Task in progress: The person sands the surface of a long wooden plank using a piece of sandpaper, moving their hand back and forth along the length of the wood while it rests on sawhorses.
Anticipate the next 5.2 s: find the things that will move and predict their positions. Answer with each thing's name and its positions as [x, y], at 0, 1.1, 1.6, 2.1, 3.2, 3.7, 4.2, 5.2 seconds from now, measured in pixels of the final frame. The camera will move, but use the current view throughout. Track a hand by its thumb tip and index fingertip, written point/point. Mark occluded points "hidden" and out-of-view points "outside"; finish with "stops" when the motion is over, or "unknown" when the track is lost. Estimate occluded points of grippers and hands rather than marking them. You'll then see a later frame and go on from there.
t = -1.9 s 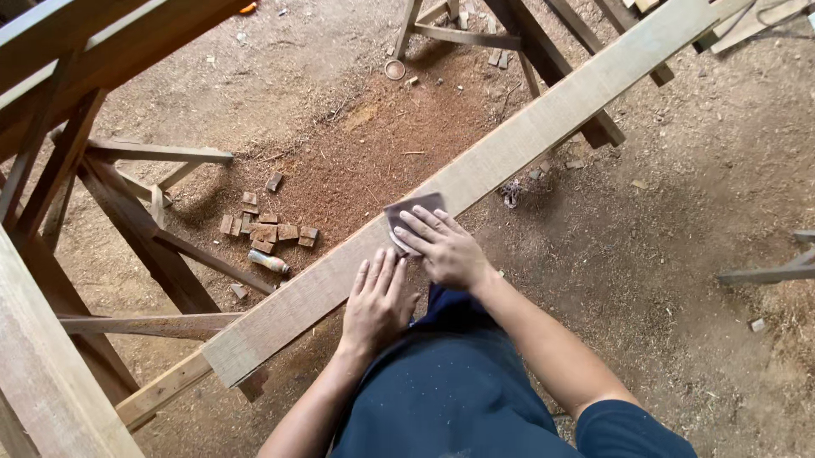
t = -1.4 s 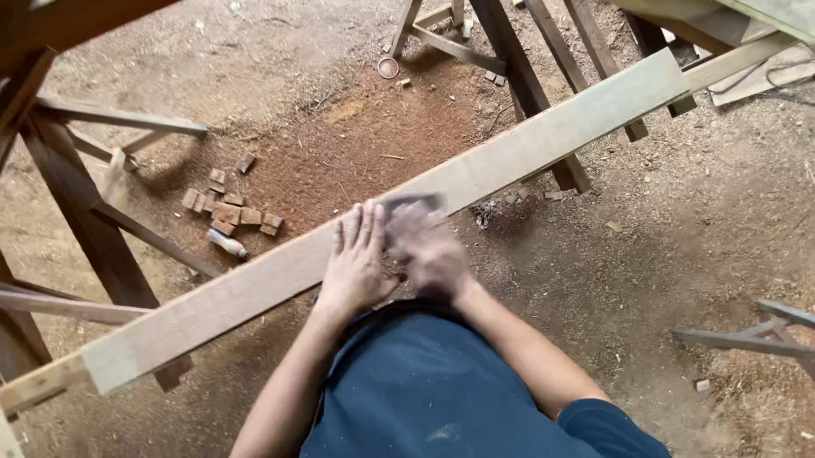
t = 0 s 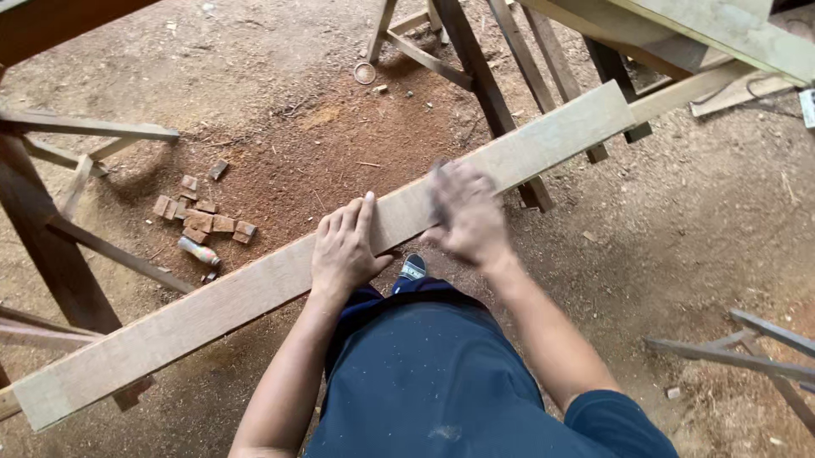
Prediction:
folded dark sandpaper: [452, 192] [421, 222] [454, 201] [480, 184] [590, 114] [564, 148] [532, 158] [522, 166]
left hand: [394, 261]/[366, 191] [411, 247]/[399, 182] [417, 254]/[396, 186] [475, 220]/[445, 147] [468, 224]/[452, 153] stops
right hand: [424, 232]/[441, 175] [398, 273]/[409, 212] [442, 248]/[453, 179] [477, 223]/[487, 168] [583, 120]/[574, 96] [560, 154]/[563, 123] [554, 157]/[538, 127] [546, 151]/[538, 120]

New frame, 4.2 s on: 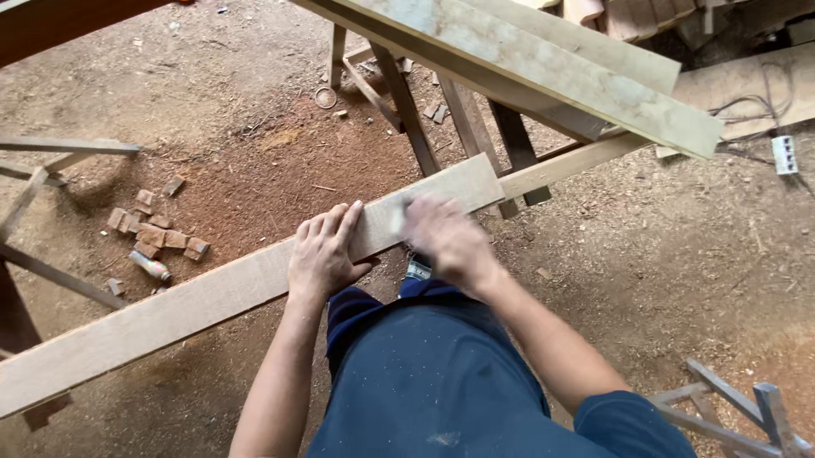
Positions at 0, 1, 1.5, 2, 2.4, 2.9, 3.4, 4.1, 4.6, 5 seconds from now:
folded dark sandpaper: [418, 220] [406, 228] [491, 166] [434, 198] [407, 201] [375, 226] [348, 221] [384, 228] [271, 289] [253, 280]
left hand: [372, 273]/[353, 202] [372, 271]/[353, 201] [376, 272]/[354, 202] [377, 268]/[357, 199] [374, 269]/[350, 199] [384, 270]/[344, 199] [328, 318]/[290, 267] [298, 313]/[249, 251] [210, 300]/[201, 253] [313, 317]/[250, 269]
right hand: [441, 219]/[422, 191] [431, 214]/[423, 183] [455, 200]/[455, 172] [440, 205]/[440, 173] [408, 207]/[413, 169] [393, 241]/[369, 208] [342, 239]/[345, 203] [392, 229]/[405, 199] [287, 312]/[261, 281] [290, 301]/[255, 264]

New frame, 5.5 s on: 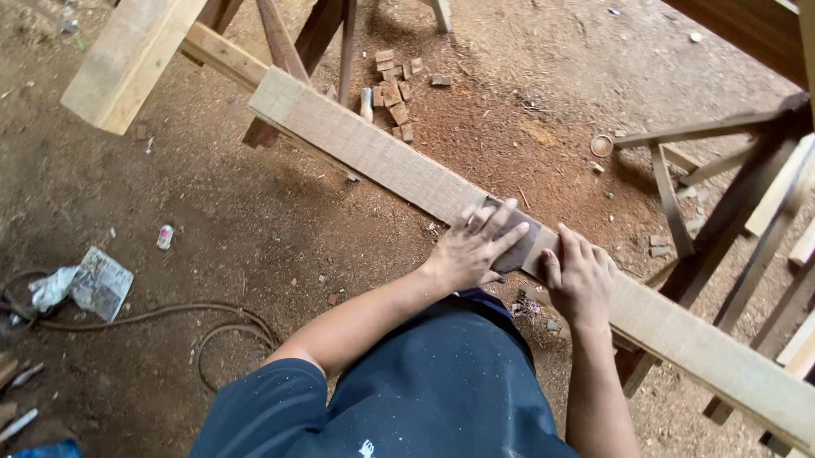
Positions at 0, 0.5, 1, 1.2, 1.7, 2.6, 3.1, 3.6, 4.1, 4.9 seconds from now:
folded dark sandpaper: [508, 237] [408, 200] [383, 170] [407, 181] [375, 171] [297, 109] [311, 143] [293, 106] [270, 97] [316, 114]
left hand: [497, 271]/[524, 226] [426, 210]/[423, 195] [401, 180]/[406, 164] [398, 189]/[409, 167] [353, 178]/[372, 152] [305, 131]/[319, 104] [296, 153]/[321, 137] [286, 125]/[305, 101] [282, 119]/[293, 90] [313, 117]/[329, 111]
right hand: [548, 249]/[566, 225] [545, 235]/[553, 217] [486, 222]/[504, 188] [475, 223]/[489, 185] [379, 212]/[417, 139] [403, 144]/[409, 163] [403, 146]/[412, 163] [402, 146]/[413, 161] [401, 145]/[412, 163] [396, 139]/[417, 150]

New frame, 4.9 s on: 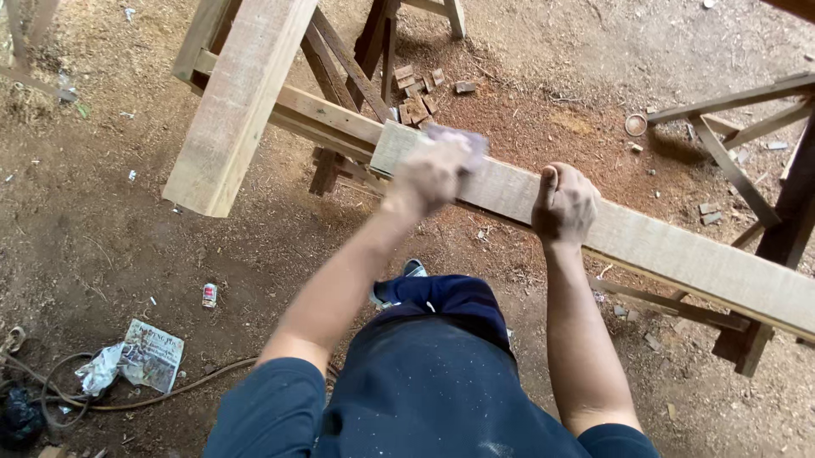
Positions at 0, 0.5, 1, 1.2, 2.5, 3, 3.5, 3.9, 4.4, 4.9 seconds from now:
folded dark sandpaper: [452, 154] [409, 132] [402, 157] [460, 183] [423, 155] [452, 176] [419, 149] [461, 181] [508, 202] [513, 210]
left hand: [455, 159]/[461, 148] [423, 139]/[435, 132] [411, 175]/[415, 150] [447, 200]/[466, 175] [429, 171]/[437, 146] [447, 192]/[459, 175] [428, 180]/[441, 157] [444, 195]/[458, 174] [487, 222]/[509, 204] [494, 221]/[514, 201]
right hand: [553, 169]/[548, 173] [547, 171]/[546, 178] [552, 171]/[549, 176] [555, 175]/[551, 172] [547, 177]/[546, 184] [547, 179]/[546, 184] [549, 181]/[549, 185] [550, 182]/[550, 187] [558, 181]/[553, 181] [562, 181]/[565, 172]

